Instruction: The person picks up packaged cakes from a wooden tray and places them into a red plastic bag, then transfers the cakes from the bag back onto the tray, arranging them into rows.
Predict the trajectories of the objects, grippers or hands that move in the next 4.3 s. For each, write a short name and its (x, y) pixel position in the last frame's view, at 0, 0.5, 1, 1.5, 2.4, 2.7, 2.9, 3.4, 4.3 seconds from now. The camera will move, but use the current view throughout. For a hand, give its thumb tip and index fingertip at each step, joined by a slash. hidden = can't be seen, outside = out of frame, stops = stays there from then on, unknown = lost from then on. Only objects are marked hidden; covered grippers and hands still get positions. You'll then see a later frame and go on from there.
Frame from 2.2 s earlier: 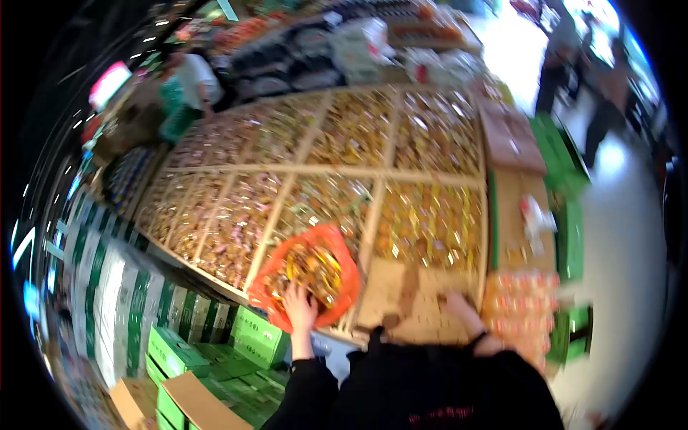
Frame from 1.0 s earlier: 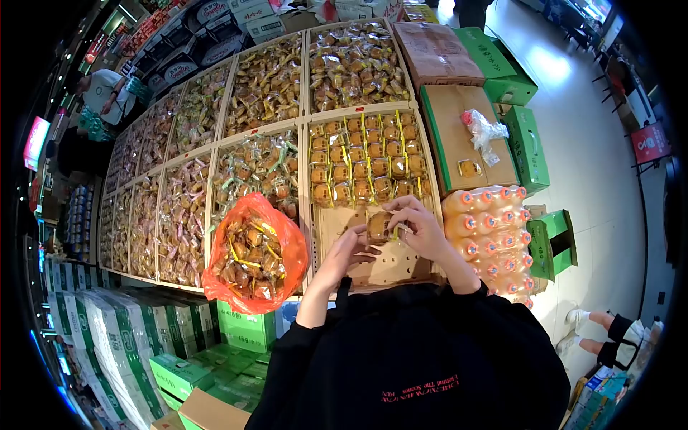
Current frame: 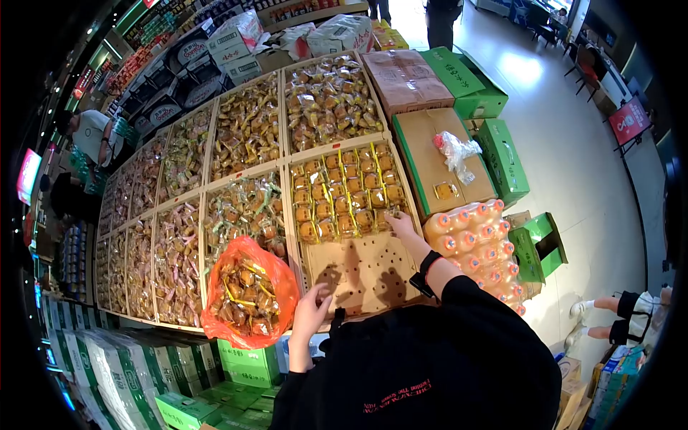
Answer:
wrapped cake with yellow edges: hidden hidden hidden hidden hidden hidden (259, 286) (261, 291) (352, 277)
left hand: (330, 295)/(325, 283) (325, 294)/(319, 283) (330, 298)/(324, 288) (273, 285)/(266, 279) (273, 290)/(269, 285) (274, 290)/(270, 288) (272, 284)/(264, 282) (273, 293)/(270, 289) (338, 286)/(333, 273)
right hand: (383, 213)/(387, 215) (381, 211)/(391, 212) (379, 244)/(376, 223) (378, 241)/(373, 226) (375, 257)/(371, 242) (377, 260)/(374, 245) (377, 261)/(373, 247) (378, 260)/(375, 247) (359, 272)/(354, 269)

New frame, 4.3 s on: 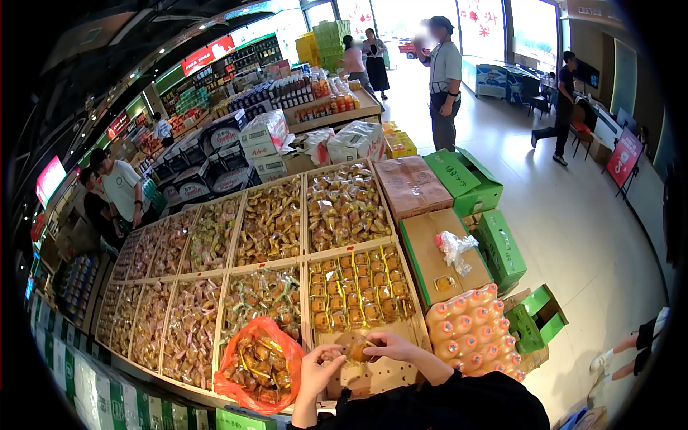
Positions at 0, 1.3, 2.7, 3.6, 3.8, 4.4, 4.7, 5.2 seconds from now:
wrapped cake with yellow edges: (358, 350) (359, 354) (349, 343) (402, 316) (399, 310) (407, 308) stops
left hand: (346, 356)/(342, 346) (343, 361)/(339, 365) (346, 352)/(339, 337) (330, 360)/(325, 349) (332, 365)/(328, 353) (342, 365)/(339, 354) stops
right hand: (364, 347)/(360, 346) (376, 342)/(381, 342) (358, 331)/(358, 327) (397, 320)/(398, 321) (400, 308)/(402, 310) (407, 306)/(409, 307) (403, 298)/(406, 305) (401, 300)/(401, 307)

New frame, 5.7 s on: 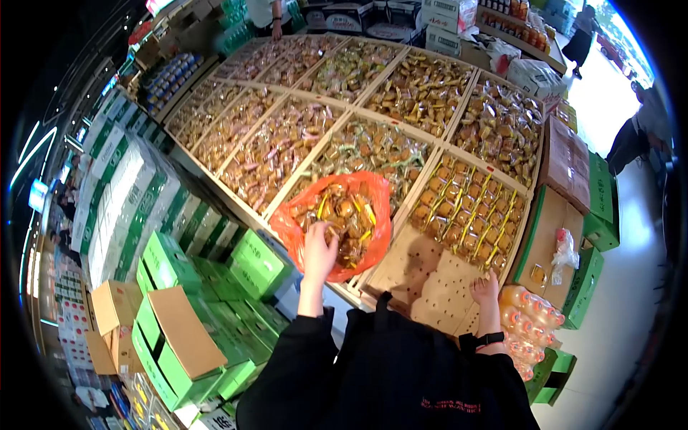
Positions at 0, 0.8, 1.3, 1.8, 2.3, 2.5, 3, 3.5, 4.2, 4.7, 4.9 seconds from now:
wrapped cake with yellow edges: (327, 231) (358, 241) (440, 278) (436, 278) (438, 276) (421, 251) (405, 237) (402, 239) (404, 231) stops
left hand: (335, 234)/(329, 222) (371, 251)/(352, 221) (434, 292)/(443, 256) (431, 282)/(435, 275) (431, 276)/(435, 275) (421, 254)/(421, 254) (406, 235)/(408, 243) (403, 237)/(401, 243) (471, 234)/(475, 224) (482, 235)/(486, 217) (481, 235)/(486, 217)
right hand: (492, 265)/(483, 272) (485, 267)/(481, 264) (459, 273)/(448, 271) (456, 285)/(455, 278) (456, 283)/(455, 274) (468, 280)/(469, 267) (482, 282)/(482, 276) (465, 245)/(468, 231) (473, 243)/(475, 230) (486, 236)/(501, 224) (485, 236)/(499, 224)

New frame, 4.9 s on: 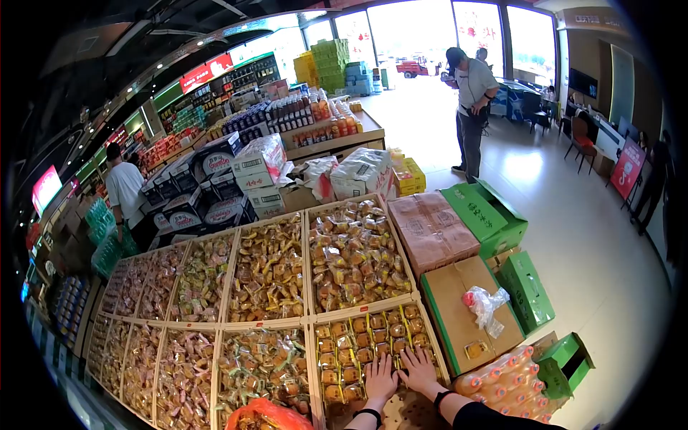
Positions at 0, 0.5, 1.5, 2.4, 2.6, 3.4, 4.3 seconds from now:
left hand: (396, 369)/(388, 354) (392, 377)/(385, 360) outside outside outside outside outside
right hand: (399, 369)/(403, 349) (400, 378)/(400, 361) (406, 429)/(399, 412) outside outside outside outside

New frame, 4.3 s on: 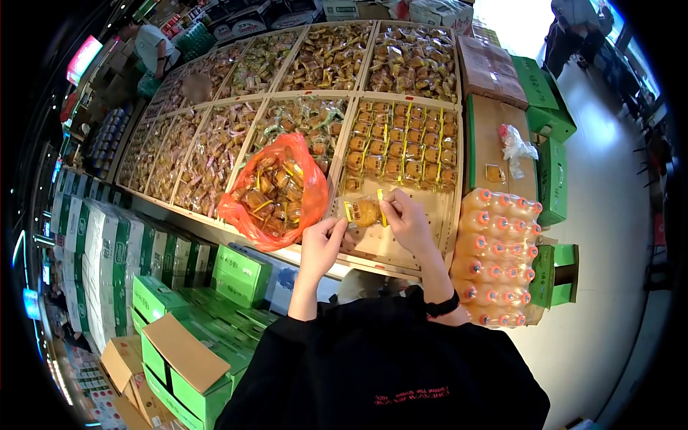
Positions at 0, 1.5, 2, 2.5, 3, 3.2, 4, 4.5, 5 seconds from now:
wrapped cake with yellow edges: (365, 212) (377, 199) (375, 196) (370, 189) stops
left hand: (343, 217)/(347, 226) (313, 172)/(318, 169) (315, 173)/(321, 171) (317, 171)/(323, 168) (318, 175)/(323, 171) (320, 176)/(325, 173) (371, 157)/(374, 140) (386, 150)/(385, 132) (386, 157)/(388, 141)
right hand: (385, 201)/(390, 204) (384, 200)/(385, 200) (380, 195)/(381, 196) (348, 204)/(350, 199) (349, 182)/(348, 177) (363, 164)/(361, 151) (389, 167)/(390, 153) (391, 149)/(391, 138) (400, 155)/(400, 141)

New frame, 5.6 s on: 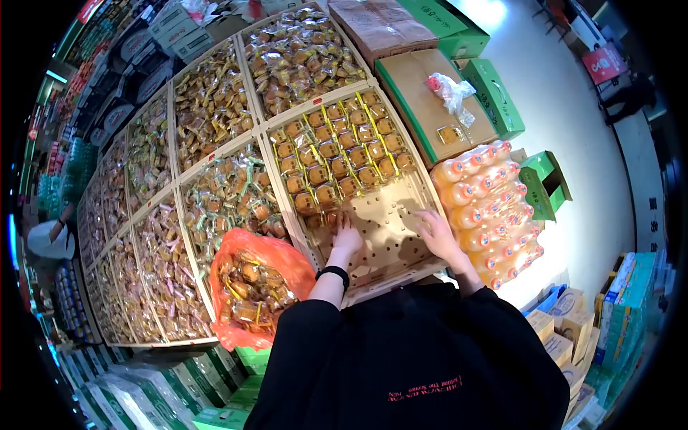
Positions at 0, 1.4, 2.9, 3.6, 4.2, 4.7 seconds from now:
wrapped cake with yellow edges: hidden hidden (345, 281) (358, 258) (387, 205) (373, 208)
left hand: (357, 235)/(353, 222) (252, 303)/(234, 297) (344, 291)/(332, 287) (343, 284)/(335, 284) (329, 280)/(326, 272) (334, 282)/(331, 274)
right hand: (419, 224)/(417, 212) (406, 245)/(399, 233) (362, 277)/(354, 266) (366, 248)/(354, 235) (383, 203)/(383, 204) (372, 208)/(375, 203)

